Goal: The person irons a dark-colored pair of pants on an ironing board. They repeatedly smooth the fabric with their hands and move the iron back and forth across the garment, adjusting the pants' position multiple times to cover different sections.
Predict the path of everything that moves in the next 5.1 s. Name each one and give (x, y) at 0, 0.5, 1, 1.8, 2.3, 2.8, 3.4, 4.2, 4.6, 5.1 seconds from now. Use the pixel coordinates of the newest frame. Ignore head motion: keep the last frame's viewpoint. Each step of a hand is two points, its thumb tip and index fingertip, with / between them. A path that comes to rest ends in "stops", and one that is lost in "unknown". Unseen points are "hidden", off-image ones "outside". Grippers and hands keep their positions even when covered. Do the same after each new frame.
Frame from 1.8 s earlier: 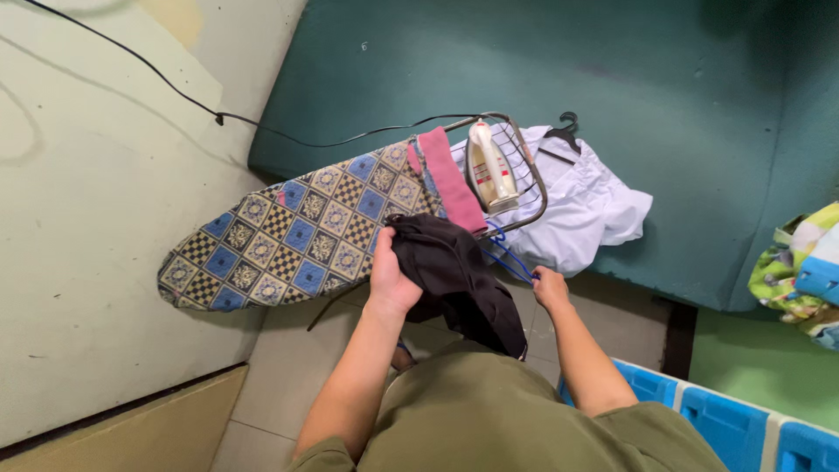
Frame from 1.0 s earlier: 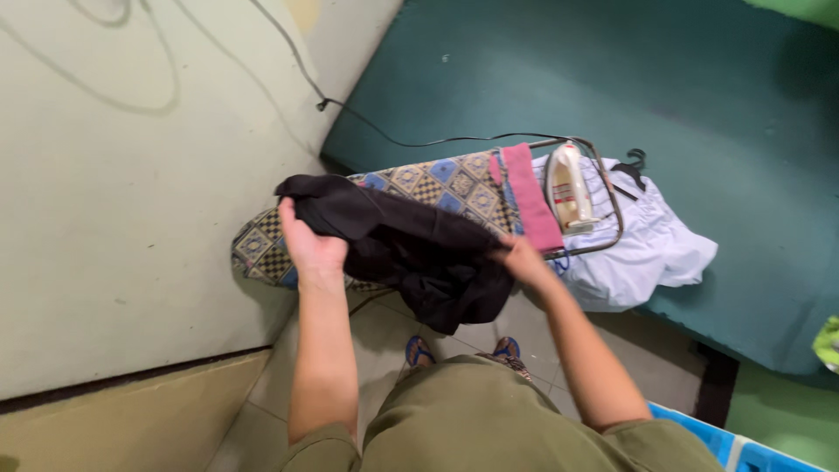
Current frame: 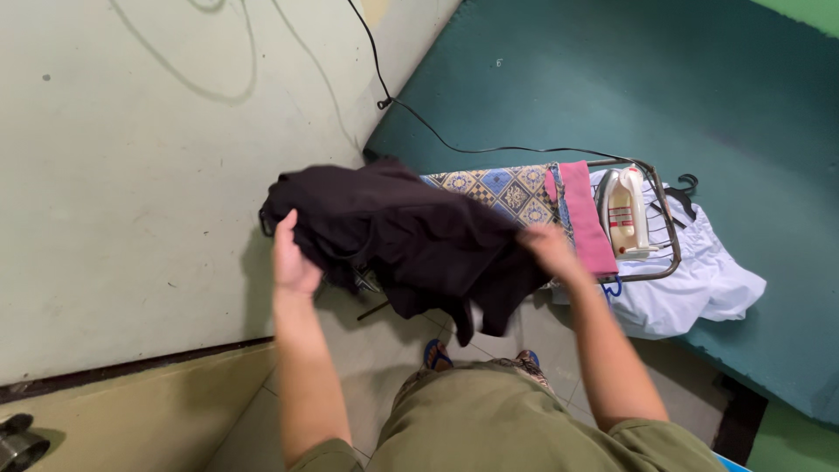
dark pants: (406, 239) (421, 244) (433, 254) (458, 258) (469, 250) (433, 228) (413, 225) (429, 210) stops
left hand: (290, 212)/(316, 195) (300, 196)/(315, 191) (364, 249)/(314, 274) (400, 253)/(345, 261) (459, 216)/(448, 181) (369, 175)/(374, 177) (307, 159)/(306, 162) (362, 114)/(361, 111) (386, 174)/(376, 141) (388, 250)/(386, 216)
right hand: (522, 238)/(519, 235) (511, 183)/(522, 160) (510, 253)/(538, 233) (553, 237)/(570, 219) (536, 202)/(546, 195) (547, 226)/(540, 217) (568, 207)/(568, 192) (361, 266)/(364, 269) (444, 250)/(449, 226) (548, 243)/(566, 228)

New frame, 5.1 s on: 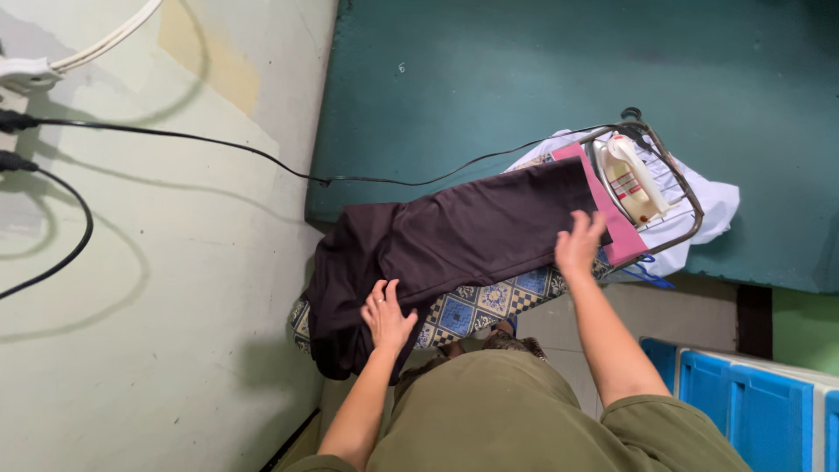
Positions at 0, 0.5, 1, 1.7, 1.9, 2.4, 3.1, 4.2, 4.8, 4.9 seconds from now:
dark pants: (433, 245) (426, 245) (435, 245) (424, 261) stops
white clothes iron: (631, 180) (631, 180) (631, 180) (631, 180) (631, 180) (614, 171) (590, 147) (610, 206) (571, 228) (581, 224)
left hand: (412, 312)/(395, 281) (408, 309)/(400, 286) (414, 307)/(414, 299) (400, 333)/(399, 311) (444, 302)/(430, 288) (510, 253)/(509, 228) (499, 264)/(507, 227) (483, 226)/(478, 212) (444, 276)/(422, 243) (439, 284)/(414, 247)
right hand: (564, 231)/(577, 211) (578, 205)/(579, 210) (632, 170)/(636, 172) (601, 231)/(606, 229) (581, 225)/(592, 210) (586, 179)/(597, 159) (574, 155)/(577, 147) (591, 209)/(594, 212) (556, 239)/(550, 227) (575, 233)/(570, 220)

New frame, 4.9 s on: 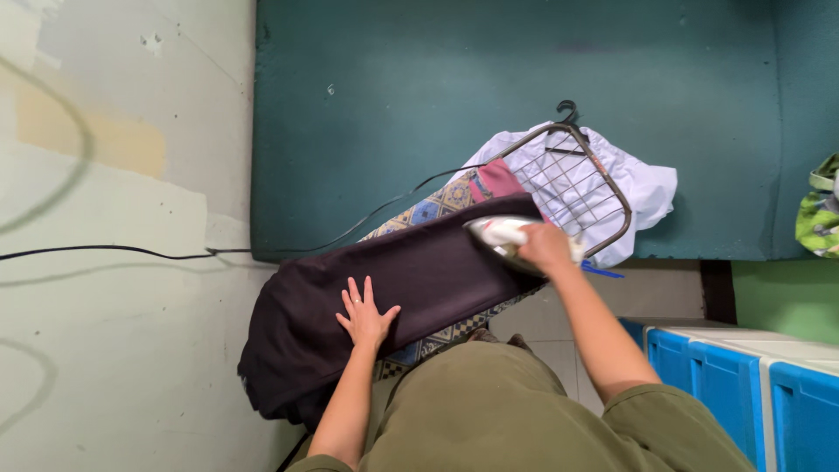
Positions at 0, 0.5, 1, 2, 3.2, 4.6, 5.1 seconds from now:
white clothes iron: (520, 243) (429, 281) (453, 265) (381, 291) (346, 320) (421, 286) (358, 297)
left hand: (397, 311)/(367, 278) (376, 317)/(358, 286) (378, 321)/(340, 290) (366, 322)/(335, 299) (359, 326)/(335, 299) unknown
right hand: (522, 246)/(516, 232) (440, 270)/(432, 263) (472, 256)/(469, 242) (416, 263)/(415, 255) (369, 289)/(376, 284) (455, 275)/(456, 271) (388, 274)/(391, 270)

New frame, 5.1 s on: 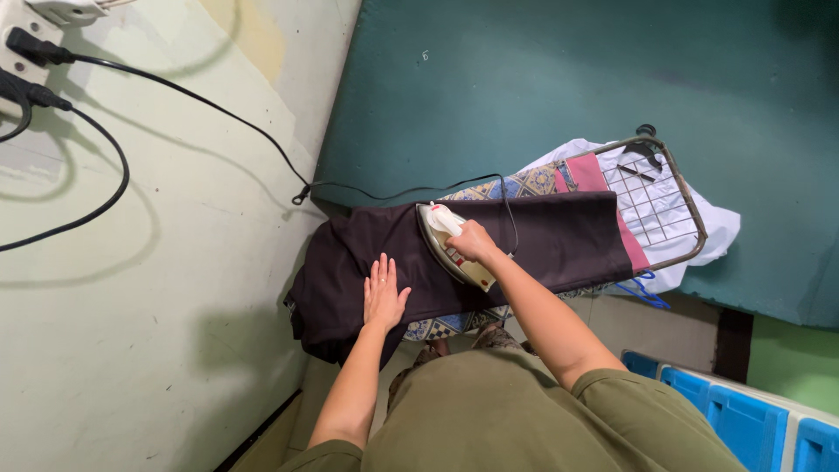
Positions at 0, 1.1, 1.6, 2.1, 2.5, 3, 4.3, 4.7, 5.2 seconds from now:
white clothes iron: (456, 245) (522, 245) (504, 272) (480, 262) (484, 272) (415, 266) (498, 245) (554, 239) (482, 229)
left hand: (407, 290)/(390, 259) (412, 294)/(393, 263) (420, 334)/(412, 282) (389, 324)/(397, 299) (372, 338)/(392, 305) (380, 341)/(389, 311) (436, 300)/(424, 271) (444, 295)/(425, 268) (441, 294)/(417, 276)
right hand: (449, 244)/(451, 242) (520, 244)/(525, 242) (504, 281)/(504, 276) (474, 265)/(480, 267) (483, 275)/(486, 276) (403, 271)/(411, 270) (488, 242)/(499, 243) (557, 243)/(558, 241) (473, 230)/(480, 231)

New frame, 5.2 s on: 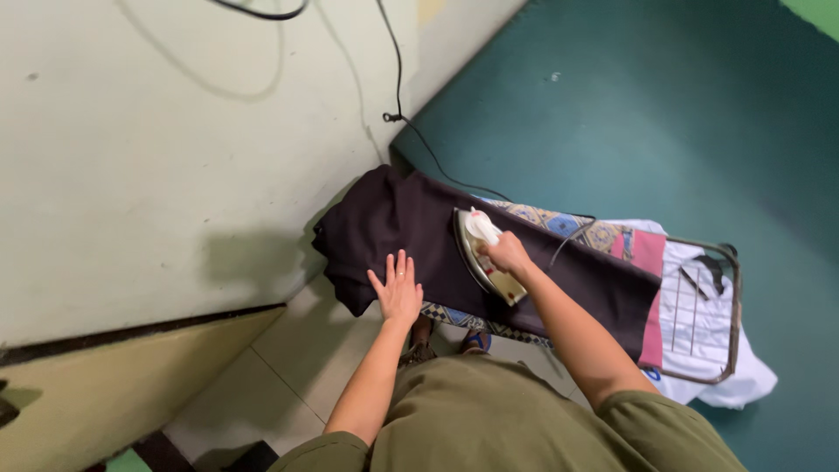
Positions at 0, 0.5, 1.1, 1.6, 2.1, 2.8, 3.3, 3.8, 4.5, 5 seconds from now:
dark pants: (446, 256) (421, 265) (421, 257) (431, 234) (424, 261) (440, 253) (440, 250) (440, 239) (443, 249) (432, 247)
white clothes iron: (488, 253) (452, 234) (440, 248) (446, 279) (432, 236) (520, 273) (530, 303) (450, 275) (508, 267) (561, 305)
left hand: (418, 286)/(408, 258) (411, 296)/(407, 296) (382, 268)/(382, 267) (386, 267)/(387, 277) (384, 268)/(381, 269) (414, 273)/(410, 276) (409, 268)/(407, 273) (375, 271)/(374, 275) (389, 252)/(387, 253) (339, 239)/(349, 230)
right hand: (479, 249)/(485, 254) (443, 231)/(449, 238) (421, 236)/(438, 250) (426, 268)/(446, 288) (417, 213)/(432, 240) (514, 249)/(527, 274) (516, 317)/(533, 317) (431, 289)/(453, 283) (497, 249)/(511, 271) (555, 289)/(572, 313)

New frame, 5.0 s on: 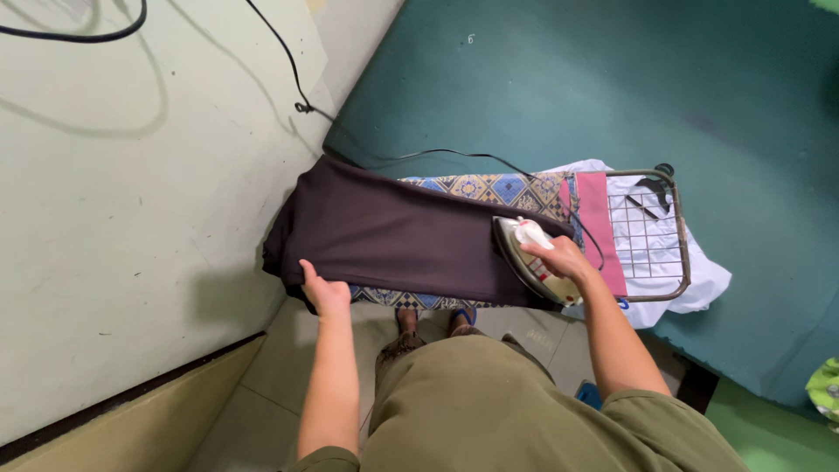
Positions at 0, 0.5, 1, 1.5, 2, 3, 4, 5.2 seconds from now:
white clothes iron: (535, 260) (473, 237) (515, 248) (570, 264) (501, 236) (487, 244) (440, 264) (489, 271)
left hand: (303, 261)/(311, 248) (371, 275)/(333, 271) (448, 274)/(439, 247) (449, 289)/(443, 249) (436, 284)/(418, 251) (373, 282)/(360, 261) (364, 263)/(370, 244) (396, 271)/(395, 260)
right hand: (525, 246)/(547, 264) (454, 229)/(471, 244) (498, 241)/(513, 250) (559, 254)/(570, 267) (479, 233)/(499, 239) (472, 227)/(489, 249) (421, 280)/(439, 276) (487, 287)/(489, 283)

